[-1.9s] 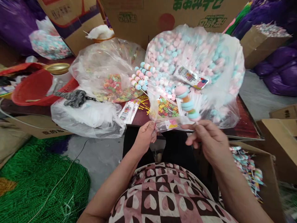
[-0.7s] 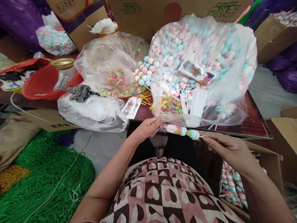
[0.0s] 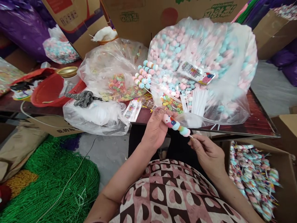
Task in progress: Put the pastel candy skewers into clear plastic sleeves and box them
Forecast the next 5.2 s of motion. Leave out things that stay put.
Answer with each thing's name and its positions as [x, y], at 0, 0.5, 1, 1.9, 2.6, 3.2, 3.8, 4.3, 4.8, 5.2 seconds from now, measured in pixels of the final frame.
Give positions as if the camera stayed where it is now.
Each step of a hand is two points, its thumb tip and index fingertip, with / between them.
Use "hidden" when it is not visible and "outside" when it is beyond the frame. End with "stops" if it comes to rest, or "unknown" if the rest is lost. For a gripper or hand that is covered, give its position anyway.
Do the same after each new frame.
pastel candy skewer: [177, 126] [172, 122] [168, 116] [162, 113] [156, 115] [143, 111] [171, 120] [134, 114] [123, 115] [120, 113]
clear printed plastic sleeve: [161, 114] [163, 113] [163, 110] [158, 107] [153, 112] [143, 110] [172, 118] [134, 113] [123, 114] [120, 112]
left hand: [163, 108]/[164, 109] [174, 116]/[174, 118] [171, 117]/[173, 113] [166, 120]/[168, 126] [156, 113]/[165, 111] [153, 121]/[156, 130] [165, 129]/[166, 137] [134, 122]/[139, 129] [123, 122]/[132, 128] [120, 120]/[129, 126]
right hand: [192, 139]/[189, 138] [182, 133]/[178, 137] [177, 130]/[171, 131] [173, 128]/[168, 126] [168, 132]/[162, 125] [169, 126]/[166, 123] [163, 123]/[165, 117] [145, 112]/[145, 111] [148, 106]/[150, 108] [149, 105]/[150, 105]

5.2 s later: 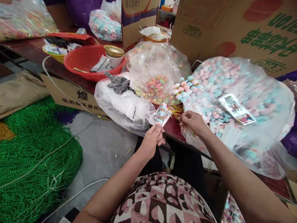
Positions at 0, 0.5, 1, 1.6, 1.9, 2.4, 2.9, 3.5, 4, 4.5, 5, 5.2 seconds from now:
pastel candy skewer: [161, 115] [165, 113] [174, 113] [182, 116] [190, 121] [196, 124] [200, 129] [198, 134] [203, 137] [199, 131] stops
clear printed plastic sleeve: [161, 114] [165, 112] [174, 112] [182, 114] [191, 120] [197, 122] [202, 128] [200, 132] [205, 135] [200, 129] stops
gold twist tie: [180, 117] [184, 120] [175, 124] [175, 126] [183, 134] [190, 136] [194, 145] [192, 148] [195, 151] [191, 143] [189, 140] [190, 140]
left hand: [162, 123]/[162, 131] [168, 119]/[168, 126] [176, 124]/[174, 129] [179, 124]/[178, 132] [184, 130]/[183, 141] [189, 134]/[189, 145] [190, 137]/[186, 149] [189, 140]/[183, 152] [194, 144]/[187, 155] [195, 138]/[187, 147] [191, 135]/[186, 146] [190, 136]/[187, 147]
right hand: [182, 117]/[182, 118] [189, 113]/[190, 114] [177, 123]/[178, 123] [181, 128]/[180, 129] [184, 131]/[184, 133] [189, 134]/[190, 139] [198, 137]/[189, 133] [192, 142]/[183, 131] [197, 144]/[189, 142] [191, 141]/[190, 144] [191, 143]/[189, 142] [191, 141]/[188, 143]

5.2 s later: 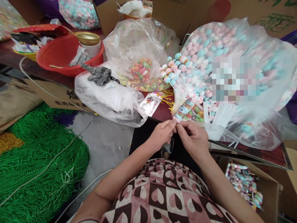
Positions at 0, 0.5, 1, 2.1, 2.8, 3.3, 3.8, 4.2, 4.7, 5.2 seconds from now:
pastel candy skewer: [184, 111] [183, 142] [168, 131] [173, 121] [236, 187] hidden hidden hidden hidden hidden
clear printed plastic sleeve: [185, 110] [183, 144] [166, 131] [172, 120] [236, 188] hidden hidden hidden hidden hidden
gold twist tie: [176, 123] hidden hidden [186, 137] hidden hidden hidden hidden hidden hidden
clear printed plastic sleeve: hidden hidden hidden hidden hidden [154, 102] [154, 102] [158, 96] [187, 123] [187, 130]
left hand: [176, 120]/[175, 131] [178, 132]/[195, 137] [170, 114]/[177, 126] [174, 111]/[170, 102] [221, 159]/[233, 156] [206, 142]/[209, 142] [148, 99]/[145, 99] [154, 97]/[154, 99] [186, 126]/[181, 121] [184, 124]/[176, 132]
right hand: [178, 124]/[175, 127] [188, 120]/[186, 122] [185, 128]/[180, 131] [194, 135]/[187, 135] [247, 180]/[234, 178] unknown

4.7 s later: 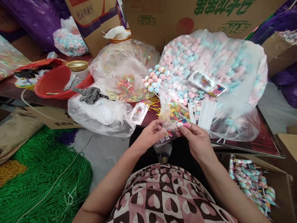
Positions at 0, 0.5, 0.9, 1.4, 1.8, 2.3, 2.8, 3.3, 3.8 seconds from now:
clear printed plastic sleeve: [171, 128] [172, 134] [172, 132] [173, 130] [177, 125] [173, 125] [173, 126] [172, 130] [171, 132]
pastel candy skewer: hidden hidden hidden hidden [240, 121] [250, 120] [206, 137] [196, 136] [209, 136]
left hand: [168, 131]/[166, 126] [166, 129]/[162, 137] [164, 128]/[161, 136] [163, 122]/[161, 131] [171, 121]/[167, 128] [166, 120]/[164, 128] [163, 122]/[164, 130] [163, 123]/[161, 130] [161, 124]/[158, 131]
right hand: [179, 126]/[179, 127] [180, 128]/[178, 134] [179, 128]/[178, 134] [262, 131]/[248, 127] [225, 130]/[225, 132] [255, 133]/[246, 136] [233, 155]/[227, 154] [227, 153]/[224, 153] [233, 154]/[232, 152]

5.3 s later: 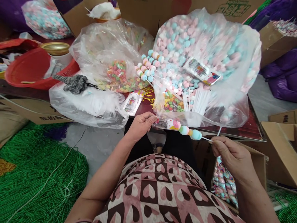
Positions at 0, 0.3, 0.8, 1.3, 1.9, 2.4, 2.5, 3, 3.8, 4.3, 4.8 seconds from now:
clear printed plastic sleeve: [166, 125] [167, 123] [163, 119] [163, 119] [152, 109] [147, 104] [147, 102] [145, 102] [142, 93] [143, 107] [143, 106]
pastel candy skewer: [185, 130] [184, 129] [180, 127] [176, 125] [166, 120] [160, 118] [160, 116] [160, 116] [155, 114] [160, 118] [159, 117]
left hand: [157, 116]/[156, 122] [158, 115]/[156, 122] [156, 111]/[154, 117] [158, 112]/[156, 116] [156, 105]/[156, 98] [159, 107]/[161, 108] [159, 106]/[162, 107] [152, 99]/[154, 104] [157, 104]/[161, 107] [143, 95]/[145, 98] [147, 100]/[150, 99]
right hand: [213, 140]/[210, 142] [210, 141]/[206, 144] [204, 140]/[201, 141] [200, 137]/[196, 139] [184, 135]/[180, 136] [174, 133]/[171, 138] [173, 132]/[170, 136] [174, 131]/[171, 133] [168, 128]/[165, 131] [176, 129]/[174, 129] [172, 130]/[170, 134]

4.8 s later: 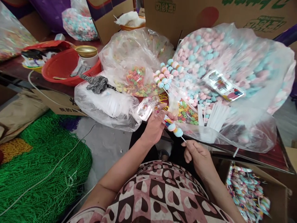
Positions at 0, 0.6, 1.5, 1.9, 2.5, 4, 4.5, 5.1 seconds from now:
clear printed plastic sleeve: [161, 114] [161, 111] [157, 113] [157, 108] [154, 116] [158, 114] [157, 114] [161, 112]
pastel candy skewer: [173, 126] [174, 124] [170, 127] [166, 125] [167, 129] [169, 130] [168, 125] [172, 124]
left hand: [167, 109]/[168, 107] [156, 103]/[162, 101] [162, 109]/[163, 108] [167, 115]/[169, 112] [160, 111]/[165, 113] [175, 123]/[176, 122] [176, 122]/[176, 118] [173, 124]/[173, 114]
right hand: [186, 142]/[182, 145] [188, 143]/[184, 144] [185, 142]/[181, 142] [176, 142]/[172, 143] [182, 141]/[179, 144] [177, 140]/[175, 146] [180, 141]/[178, 141] [183, 142]/[179, 141]

